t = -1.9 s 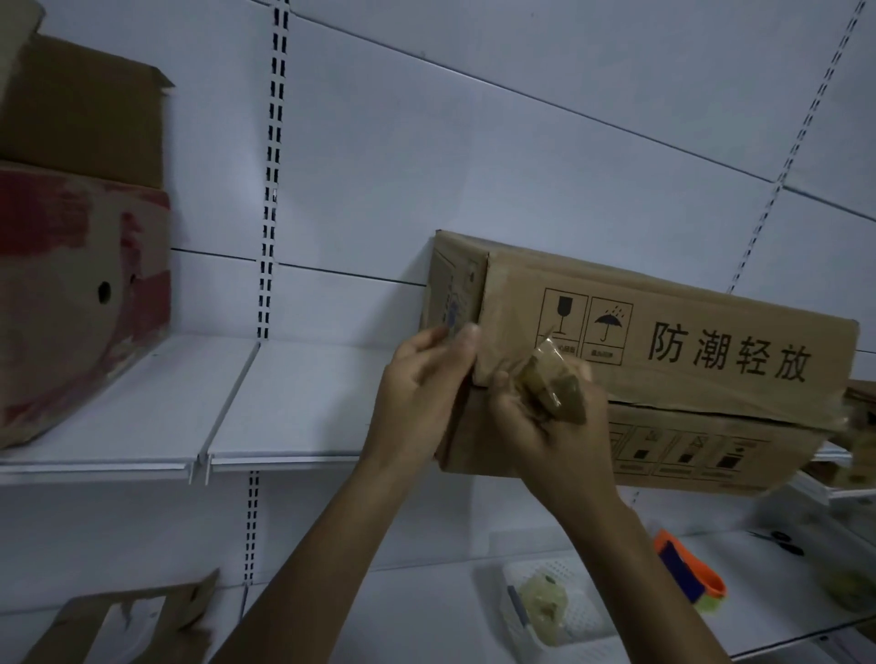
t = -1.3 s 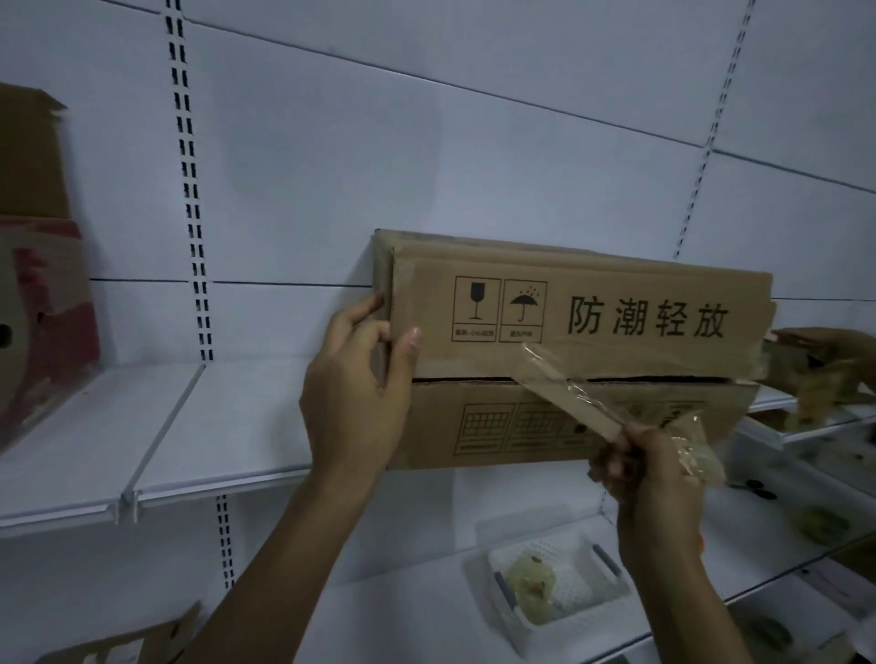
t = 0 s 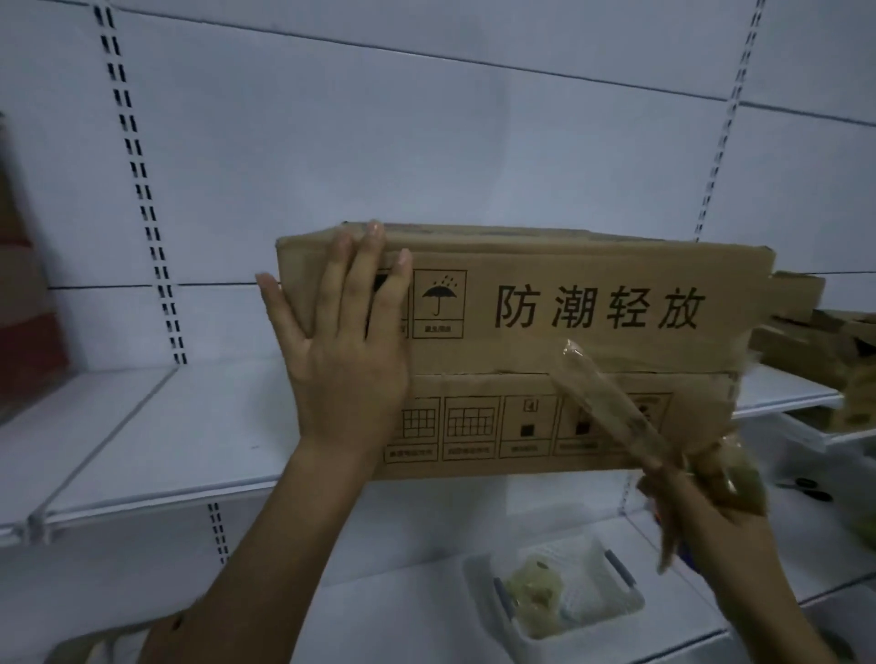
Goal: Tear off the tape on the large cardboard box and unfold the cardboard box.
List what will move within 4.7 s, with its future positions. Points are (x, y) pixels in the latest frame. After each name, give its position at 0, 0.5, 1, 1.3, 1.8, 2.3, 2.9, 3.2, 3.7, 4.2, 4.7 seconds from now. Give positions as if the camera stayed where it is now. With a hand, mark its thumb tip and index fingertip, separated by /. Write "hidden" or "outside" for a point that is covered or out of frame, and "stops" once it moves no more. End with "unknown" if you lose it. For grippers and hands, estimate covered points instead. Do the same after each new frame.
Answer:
large printed cardboard box: (527, 353) (542, 346) (578, 347) (560, 342) (540, 344) (555, 390) stops
strip of packing tape: (671, 445) (747, 385) (817, 402) (697, 381) (746, 492) (650, 535) outside (542, 630) (588, 575) hidden hidden
left hand: (373, 297)/(386, 245) (580, 281)/(563, 228) (702, 290)/(691, 236) (689, 293)/(704, 254) (690, 320)/(675, 287) (670, 537)/(671, 530) (644, 621)/(672, 628) (492, 563)/(556, 566) (526, 604)/(539, 593) (568, 551)/(558, 528) (596, 335)/(574, 302)
right hand: (647, 465)/(651, 491) (715, 393)/(714, 412) (847, 372)/(803, 397) (704, 400)/(717, 379) (808, 507)/(749, 533) (779, 517)/(692, 558) outside/(614, 601) (565, 638)/(537, 570) (593, 564)/(592, 546) (587, 553)/(573, 536) (691, 370)/(702, 315)

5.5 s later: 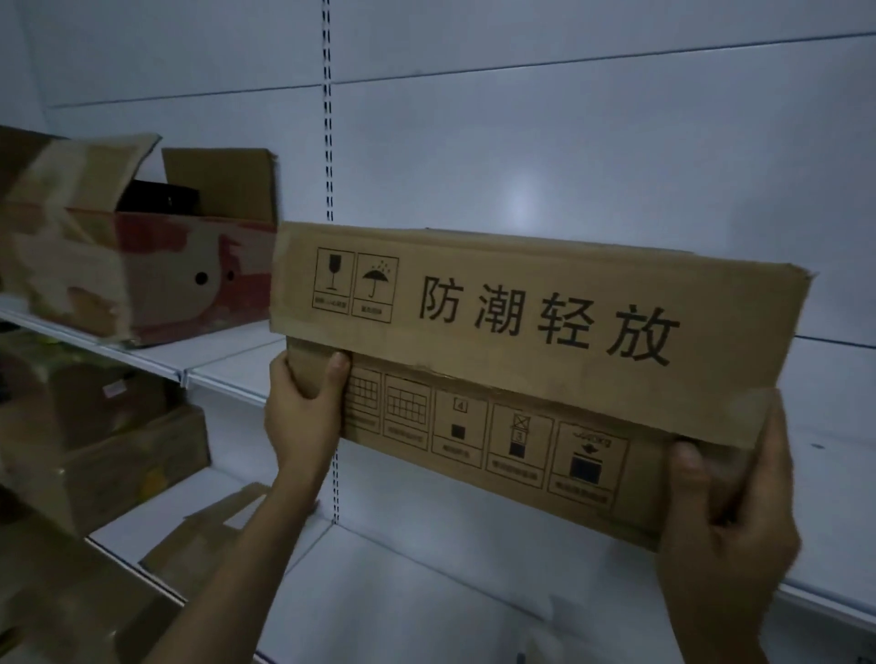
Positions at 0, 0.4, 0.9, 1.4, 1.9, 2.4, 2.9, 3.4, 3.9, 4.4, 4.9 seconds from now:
large printed cardboard box: (527, 376) (481, 355) (408, 333) (414, 377) (403, 381) (361, 374) (384, 390) (388, 396) (441, 381) (374, 366) (438, 349)
left hand: (339, 354)/(311, 346) (339, 365)/(288, 317) (251, 330)/(306, 311) (368, 384)/(270, 288) (345, 407)/(267, 285) (229, 395)/(246, 297) (225, 383)/(214, 366) (235, 379)/(251, 329) (367, 421)/(330, 336) (423, 512)/(415, 328) (543, 432)/(577, 220)
right hand: (688, 446)/(778, 390) (437, 404)/(477, 357) (383, 419)/(424, 415) (331, 541)/(377, 550) (401, 402)/(452, 350) (490, 285)/(529, 329) (531, 426)/(695, 382) (650, 533)/(629, 522) (479, 481)/(574, 428) (710, 420)/outside (709, 529)/(742, 526)

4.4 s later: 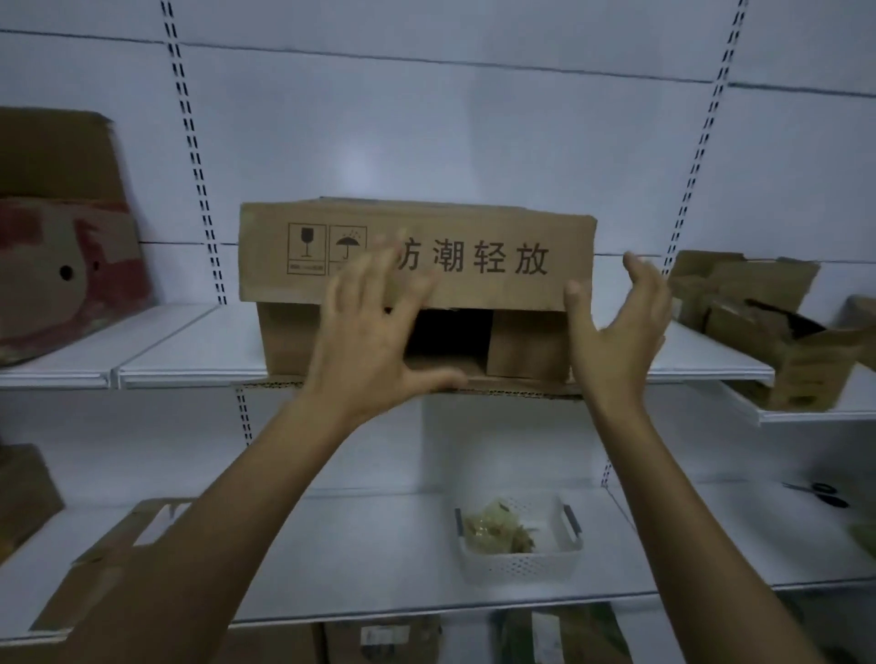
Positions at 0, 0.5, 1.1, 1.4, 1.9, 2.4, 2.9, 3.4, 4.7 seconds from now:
large printed cardboard box: (418, 294) (413, 288) (433, 318) (446, 313) (327, 179) (95, 193) outside outside (238, 634)
left hand: (464, 366)/(433, 269) (490, 323)/(497, 197) (464, 498)/(475, 394) (463, 511)/(446, 358) (22, 456)/(175, 242) unknown
right hand: (578, 284)/(626, 257) (573, 343)/(579, 347) (583, 382)/(529, 382) (613, 375)/(546, 383) (536, 269)/(524, 280) (361, 315)/(359, 322) outside/(130, 400) outside (285, 607)/(298, 573)

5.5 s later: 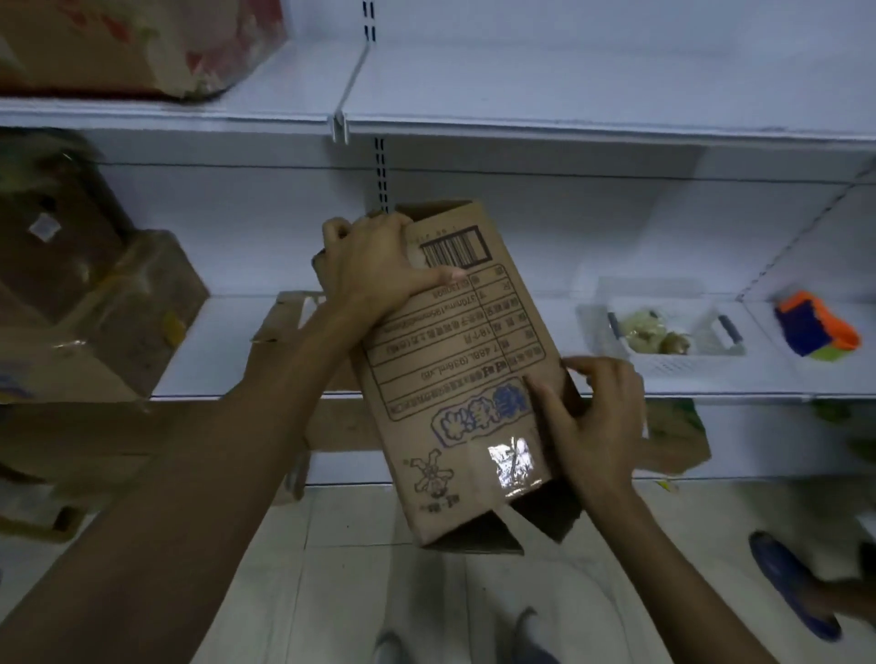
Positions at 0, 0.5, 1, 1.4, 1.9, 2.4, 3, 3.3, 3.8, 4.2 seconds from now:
large printed cardboard box: (452, 376) (447, 392) (452, 348) (487, 395) (490, 355) (507, 345) (507, 347) (477, 386) (475, 403) (476, 371)
left hand: (470, 270)/(415, 239) (465, 283)/(402, 245) (296, 266)/(331, 290) (366, 357)/(412, 370) (355, 308)/(409, 317) (346, 282)/(400, 296) (336, 272)/(322, 310) (340, 357)/(282, 341) (367, 419)/(300, 403) (391, 389)/(334, 380)
right hand: (535, 373)/(562, 365) (494, 504)/(499, 490) (544, 450)/(583, 409) (586, 416)/(587, 416) (606, 335)/(581, 346) (662, 287)/(635, 309) (684, 285)/(708, 311) (669, 338)/(687, 365) (662, 443)/(731, 457) (438, 416)/(466, 327)

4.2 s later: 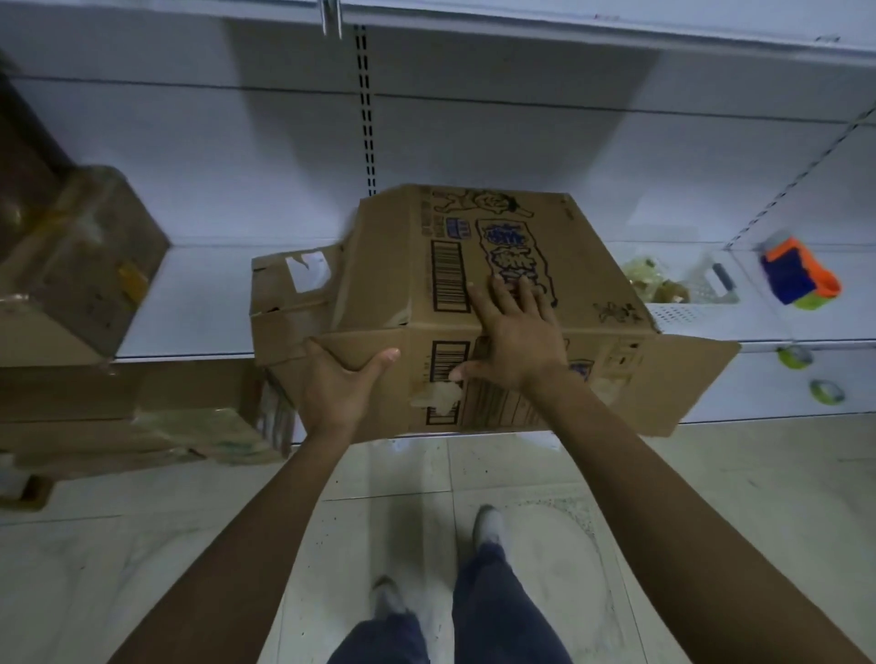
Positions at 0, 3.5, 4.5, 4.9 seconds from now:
large printed cardboard box: (486, 322) (723, 487) (600, 523) (650, 510)
left hand: (395, 342)/(330, 334) (573, 492)/(545, 468) (477, 588)/(400, 520) (424, 568)/(482, 548)
right hand: (447, 369)/(475, 274) outside/(855, 422) (753, 441)/(651, 403) (805, 413)/(682, 396)

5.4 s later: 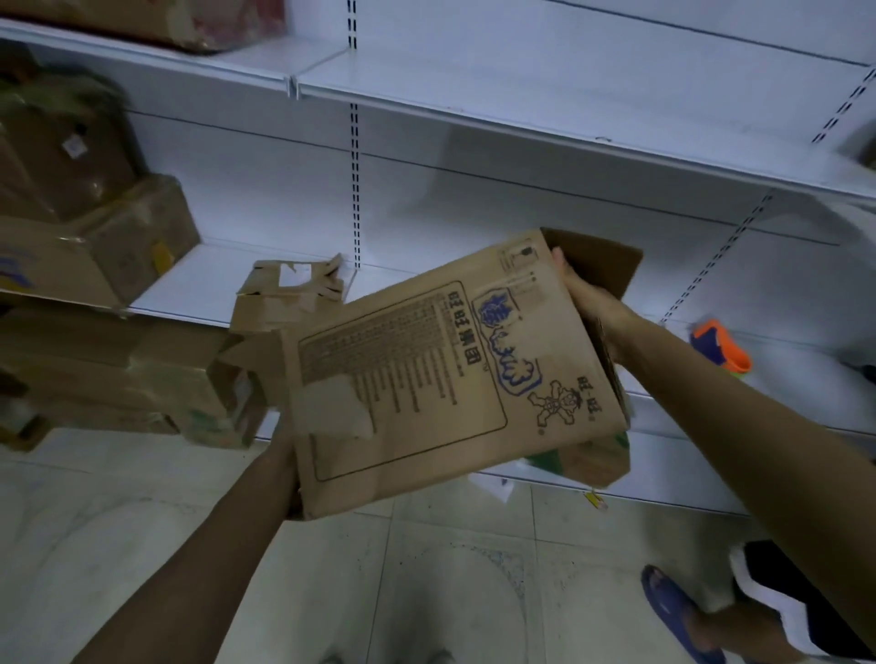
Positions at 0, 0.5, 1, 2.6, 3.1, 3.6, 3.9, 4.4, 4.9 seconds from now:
large printed cardboard box: (445, 376) (436, 422) (398, 474) outside (404, 624) (405, 507) (388, 452) (260, 409) (229, 320)
right hand: (547, 254)/(530, 290) (551, 313)/(551, 342) (549, 399)/(563, 411) outside outside/(386, 647) (452, 451)/(448, 431) (459, 386)/(455, 366) (439, 387)/(456, 373) (409, 378)/(410, 401)

